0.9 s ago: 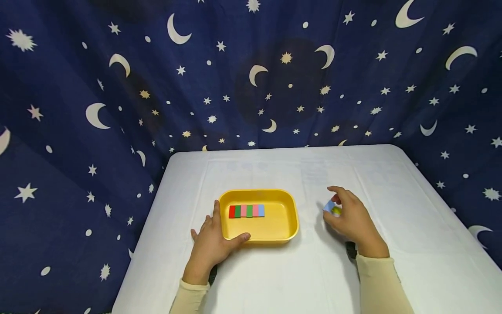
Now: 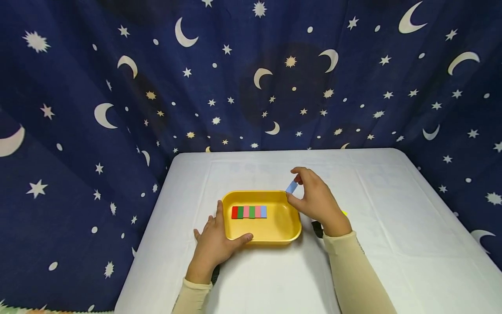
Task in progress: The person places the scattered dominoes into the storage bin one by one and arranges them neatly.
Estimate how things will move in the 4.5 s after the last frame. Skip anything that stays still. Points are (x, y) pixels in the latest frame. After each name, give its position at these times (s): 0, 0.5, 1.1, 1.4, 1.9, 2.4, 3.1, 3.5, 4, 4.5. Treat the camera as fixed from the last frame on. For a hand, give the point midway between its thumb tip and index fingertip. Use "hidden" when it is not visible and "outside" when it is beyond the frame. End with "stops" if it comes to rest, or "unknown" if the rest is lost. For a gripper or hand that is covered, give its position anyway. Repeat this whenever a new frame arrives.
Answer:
light blue domino: (292, 188) (278, 183) (263, 195) (260, 206) (267, 210) stops
right hand: (299, 184) (284, 181) (268, 194) (265, 205) (275, 206) (276, 208) (274, 210) (272, 211) (272, 211) (293, 200)

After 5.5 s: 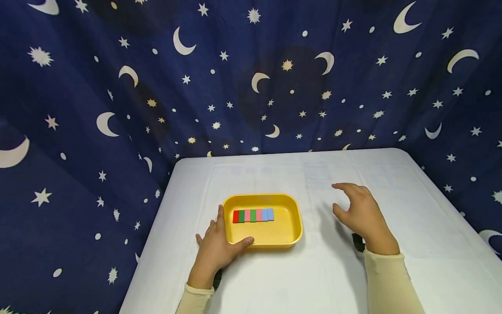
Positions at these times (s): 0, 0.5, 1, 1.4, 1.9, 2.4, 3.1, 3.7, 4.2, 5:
yellow domino: (341, 214) (341, 214) (341, 214) (335, 212) (333, 212) (334, 211) (332, 211) (319, 202) (295, 191) (268, 189)
right hand: (344, 196) (358, 205) (356, 208) (349, 209) (343, 211) (343, 211) (340, 209) (326, 197) (303, 188) (274, 190)

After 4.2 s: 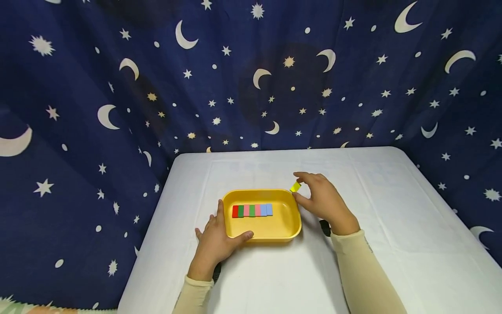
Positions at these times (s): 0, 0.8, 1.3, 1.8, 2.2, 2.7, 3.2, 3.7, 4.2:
yellow domino: (295, 188) (268, 185) (261, 201) (270, 208) stops
right hand: (303, 185) (275, 186) (268, 200) (277, 207) stops

